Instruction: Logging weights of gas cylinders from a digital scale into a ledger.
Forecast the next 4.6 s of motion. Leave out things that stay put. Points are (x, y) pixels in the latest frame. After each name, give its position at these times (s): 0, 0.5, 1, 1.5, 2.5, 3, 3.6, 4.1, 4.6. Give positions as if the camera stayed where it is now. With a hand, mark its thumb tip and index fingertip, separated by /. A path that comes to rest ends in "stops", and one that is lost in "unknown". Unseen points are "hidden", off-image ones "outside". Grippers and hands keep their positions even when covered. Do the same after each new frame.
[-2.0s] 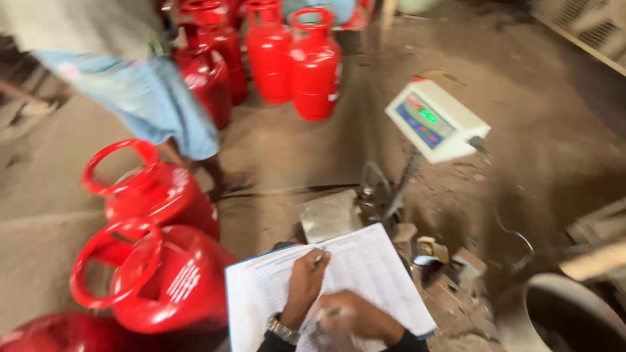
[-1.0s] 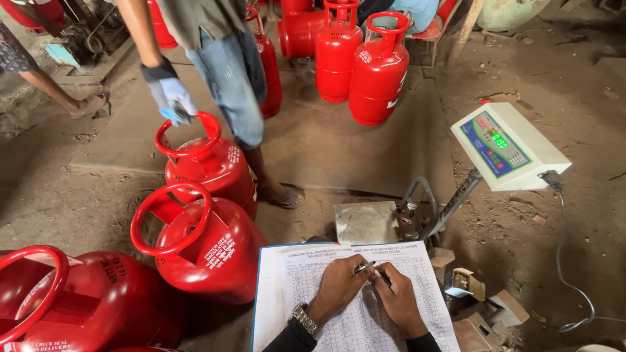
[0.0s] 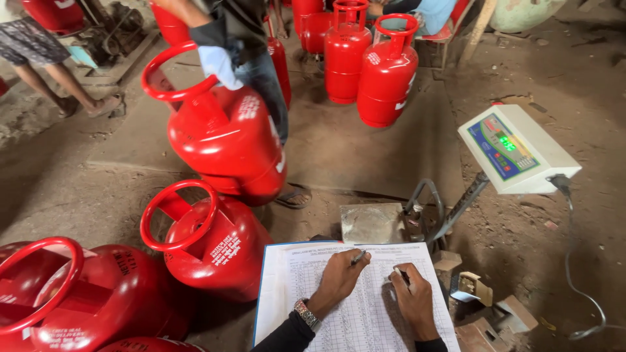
dark pen: (358, 257) (322, 217) (364, 142) (387, 139) (341, 267) (350, 271) (340, 266) outside outside
white chalk piece: (398, 272) (397, 273) (400, 274) (398, 277) (418, 274) (431, 180) (405, 226) (378, 317) hidden
red gas cylinder: (227, 137) (227, 137) (378, 183) (391, 187) (383, 183) stops
left hand: (369, 255)/(364, 264) (335, 205)/(337, 204) (375, 143)/(367, 134) (398, 140)/(392, 135) (354, 263)/(358, 269) (364, 267)/(364, 277) (355, 264)/(364, 274) (385, 312)/(390, 314) (375, 329)/(364, 303)
right hand: (393, 273)/(392, 271) (395, 275)/(394, 275) (396, 276)/(398, 275) (394, 277)/(394, 277) (416, 275)/(413, 264) (430, 179)/(433, 178) (400, 231)/(404, 231) (416, 349)/(422, 350) outside/(434, 339)

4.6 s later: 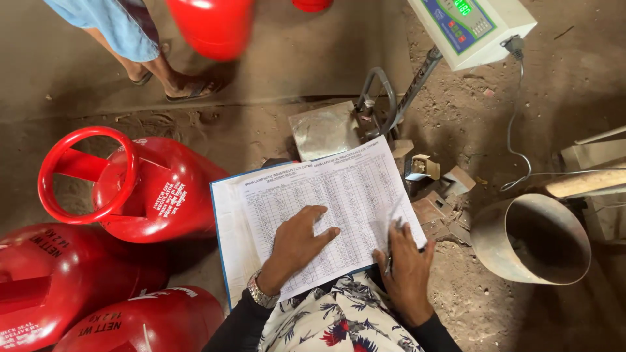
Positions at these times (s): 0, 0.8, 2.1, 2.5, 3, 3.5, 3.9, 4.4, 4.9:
dark pen: (392, 249) (384, 231) (402, 215) (402, 212) (396, 209) (397, 213) (392, 210) (393, 208) (390, 201)
white ruled ledger sheet: (333, 215) (328, 220) (319, 220) (322, 216) (330, 208) stops
red gas cylinder: (152, 188) (152, 188) (152, 188) (152, 188) (152, 188) (330, 75) (330, 78) (323, 80) (316, 82)
left hand: (337, 232)/(324, 211) (261, 218)/(252, 208) (259, 221)/(250, 211) (256, 214)/(229, 190) (261, 76)/(234, 41) (325, 14)/outside (332, 24)/(315, 5) (345, 22)/(319, 25) (289, 70)/(289, 87)
right hand: (378, 248)/(392, 225) (372, 219)/(371, 217) (391, 206)/(390, 209) (390, 201)/(393, 207) (383, 201)/(383, 208) (385, 207)/(385, 212) (380, 204)/(380, 210) (381, 202)/(380, 207) (377, 193)/(376, 195)

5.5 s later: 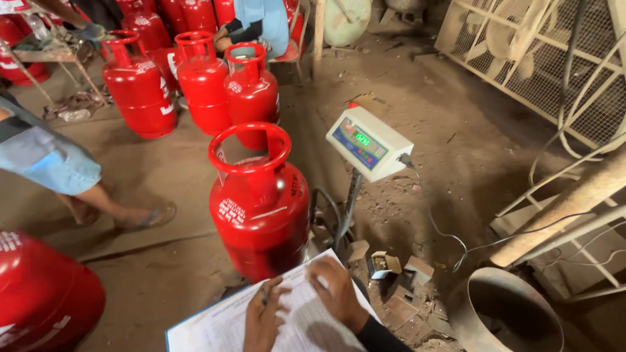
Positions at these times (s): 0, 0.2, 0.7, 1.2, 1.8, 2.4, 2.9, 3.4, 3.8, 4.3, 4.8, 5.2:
dark pen: (265, 294) (273, 299) (276, 298) (294, 335) (348, 340) (347, 338) (349, 336) (317, 328) (283, 318) (174, 229) (225, 175) (275, 174)
white chalk piece: hidden hidden (279, 225) (304, 314) (273, 299) (274, 299) (276, 299) (301, 302) (321, 304) (323, 304) (325, 308) (327, 308)
red gas cylinder: (41, 298) (41, 298) (41, 298) (41, 298) (41, 298) (41, 298) (41, 298) (41, 298) (41, 298) (41, 298) (252, 216) (270, 214)
left hand: (277, 288)/(283, 276) (279, 292)/(286, 295) (284, 289)/(286, 306) (277, 305)/(303, 304) (283, 296)/(279, 295) (283, 298)/(279, 296) (287, 298)/(282, 296) (307, 309)/(316, 314) (288, 308)/(300, 306) (185, 220)/(172, 203) (235, 177)/(226, 166) (279, 177)/(268, 169)
right hand: (309, 278)/(312, 274) (299, 208)/(302, 205) (286, 219)/(287, 218) (302, 333)/(307, 324) (334, 333)/(339, 336) (334, 330)/(339, 335) (338, 328)/(343, 334) (308, 327)/(309, 314) (316, 308)/(314, 301) (320, 305)/(322, 303) (321, 311)/(323, 306) (322, 310)/(323, 306)

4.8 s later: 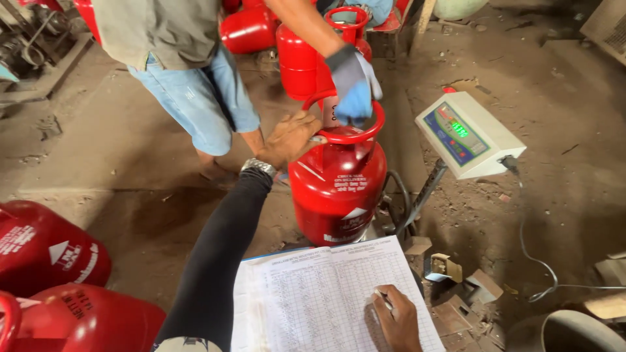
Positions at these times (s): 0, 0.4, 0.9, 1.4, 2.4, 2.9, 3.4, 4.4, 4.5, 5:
dark pen: (315, 140) (363, 149) (379, 140) (358, 192) (326, 275) (332, 274) (322, 267) (326, 337) (327, 336) (355, 335)
white chalk piece: (379, 294) (381, 295) (381, 296) (378, 285) (381, 169) (380, 170) (346, 274) hidden hidden hidden
white ruled ledger sheet: (347, 298) (347, 298) (347, 298) (347, 298) (347, 298) (347, 298) (347, 298) (343, 312) (344, 311) (335, 311)
red gas cylinder: (337, 186) (352, 188) (357, 190) (344, 184) stops
left hand: (324, 143)/(317, 131) (367, 154)/(358, 143) (387, 147)/(373, 145) (323, 184)/(339, 195) (338, 273)/(334, 275) (345, 275)/(339, 277) (334, 264)/(348, 269) (265, 317)/(256, 298) stops
right hand: (375, 296)/(377, 291) (376, 296)/(378, 292) (376, 297)/(377, 293) (379, 290)/(375, 281) (379, 170)/(380, 168) (380, 168)/(380, 167) (355, 290)/(356, 281) outside/(316, 331) outside/(318, 330) (336, 347)/(339, 329)

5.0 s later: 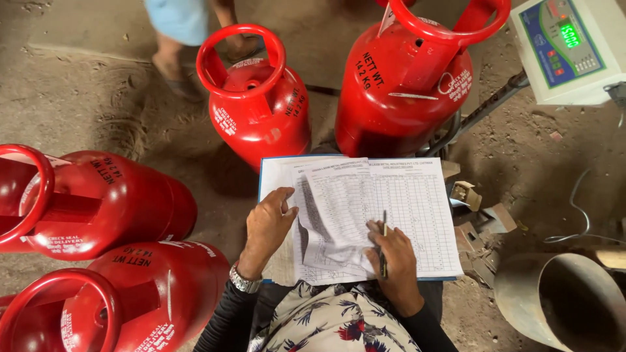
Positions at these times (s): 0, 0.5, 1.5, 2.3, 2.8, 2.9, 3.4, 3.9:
dark pen: (383, 244) (486, 258) (414, 215) (427, 219) (350, 203) (349, 200) (327, 140) (394, 37)
red gas cylinder: (259, 110) (259, 110) (259, 110) (259, 110) (259, 110) (259, 110) (259, 110) (391, 97)
left hand: (296, 210)/(291, 191) (329, 204)/(326, 176) (371, 218)/(368, 186) (371, 217)/(368, 186) (368, 203)/(375, 204) (366, 199)/(378, 199) (346, 124)/(352, 120) (409, 36)/(398, 31)
right hand: (363, 251)/(368, 236) (489, 251)/(480, 222) (405, 205)/(403, 210) (416, 210)/(412, 216) (367, 222)/(374, 201) (372, 219)/(376, 202) (400, 201)/(400, 198) (397, 203)/(398, 198)

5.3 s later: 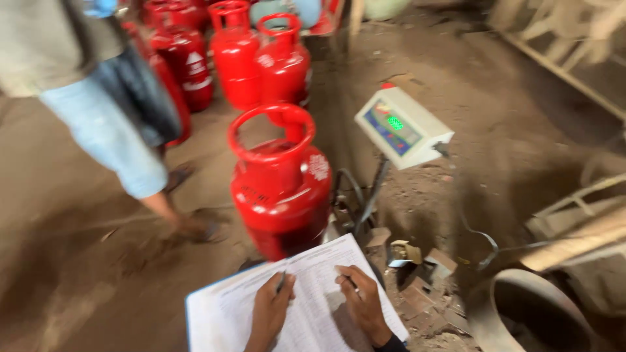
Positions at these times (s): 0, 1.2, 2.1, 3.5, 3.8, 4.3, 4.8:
dark pen: (281, 283) (281, 281) (383, 349) (304, 313) stops
white chalk piece: (340, 271) (332, 206) hidden hidden hidden hidden hidden
white ruled ledger sheet: (311, 303) (311, 303) (311, 322) (311, 317) (311, 317) (310, 316) (306, 322)
left hand: (294, 277)/(295, 291) (291, 275)/(291, 292) (318, 338)/(305, 310) (235, 338)/(228, 325) (236, 338)/(228, 325) (235, 339)/(228, 328) (239, 261)/(203, 230)
right hand: (340, 280)/(336, 269) (333, 207)/(333, 206) (368, 347)/(390, 315) (287, 310)/(290, 315) stops

